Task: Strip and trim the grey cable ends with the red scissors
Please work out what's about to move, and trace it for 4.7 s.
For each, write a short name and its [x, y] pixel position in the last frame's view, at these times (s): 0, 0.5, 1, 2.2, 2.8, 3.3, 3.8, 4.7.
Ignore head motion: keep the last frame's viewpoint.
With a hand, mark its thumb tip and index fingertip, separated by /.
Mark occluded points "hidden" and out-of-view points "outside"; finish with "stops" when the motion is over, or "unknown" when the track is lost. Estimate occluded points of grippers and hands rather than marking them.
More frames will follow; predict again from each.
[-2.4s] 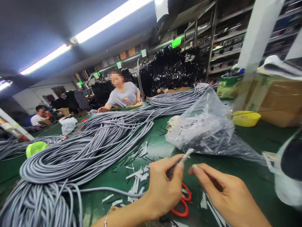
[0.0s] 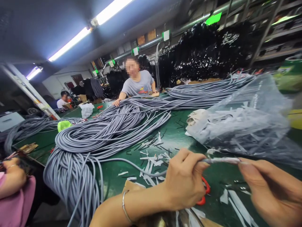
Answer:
single grey cable: [141, 170] [137, 170] [136, 169] [134, 164] [139, 166] [138, 166] [136, 168] [135, 165]
left hand: [201, 159]/[211, 163] [209, 165]/[214, 166] [200, 158]/[204, 155] [187, 147]/[191, 148] [211, 157]/[201, 165] [214, 154]/[203, 167] [231, 173]/[217, 183] [219, 161]/[211, 176]

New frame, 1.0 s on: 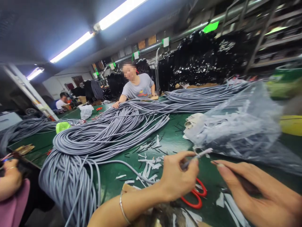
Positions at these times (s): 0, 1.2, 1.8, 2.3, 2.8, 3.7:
left hand: [197, 161]/[201, 158] [185, 150]/[189, 151] [207, 161]/[198, 168] [210, 157]/[199, 170] [225, 176]/[213, 187] [214, 164]/[208, 179]

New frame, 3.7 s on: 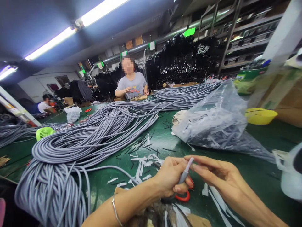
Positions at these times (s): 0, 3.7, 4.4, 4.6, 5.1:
single grey cable: [123, 171] [189, 152] [188, 151] [185, 150] [179, 146]
left hand: [198, 159]/[193, 173] [196, 157]/[180, 149] [196, 157]/[183, 149] [190, 154]/[181, 148] [183, 151]/[177, 146]
right hand: [190, 165]/[182, 163] [186, 156]/[182, 156] [186, 154]/[180, 154] [188, 153]/[178, 151] [192, 139]/[191, 139]

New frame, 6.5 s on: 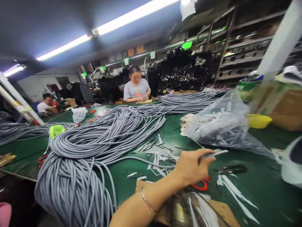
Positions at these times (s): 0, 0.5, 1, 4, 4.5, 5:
single grey cable: [147, 162] [145, 163] [147, 159] hidden hidden [149, 156]
left hand: [208, 158]/[215, 153] [206, 157]/[212, 150] [192, 143]/[202, 144] unknown

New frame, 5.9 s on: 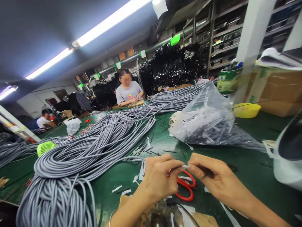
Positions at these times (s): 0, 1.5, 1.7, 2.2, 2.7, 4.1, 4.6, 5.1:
single grey cable: [132, 158] [132, 165] [132, 164] [133, 165] [133, 165] [134, 166] [134, 169] [129, 164]
left hand: [181, 164]/[188, 168] [179, 159]/[186, 160] [176, 154]/[182, 156] [179, 153]/[184, 156] [179, 154]/[187, 157] [181, 155]/[188, 158] [187, 167]/[192, 163] [182, 163]/[191, 170]
right hand: [186, 162]/[196, 178] [188, 152]/[196, 170] [181, 160]/[194, 181] [182, 160]/[193, 182] [183, 161]/[198, 184] [184, 163]/[183, 176] [192, 152]/[188, 161] [184, 160]/[180, 164]

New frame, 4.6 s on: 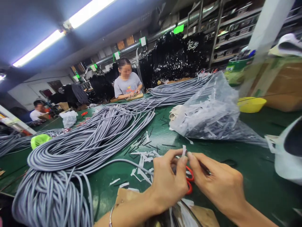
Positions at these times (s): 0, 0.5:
left hand: [189, 162]/[194, 157] [184, 158]/[193, 165]
right hand: [197, 147]/[191, 156] [188, 155]/[183, 160]

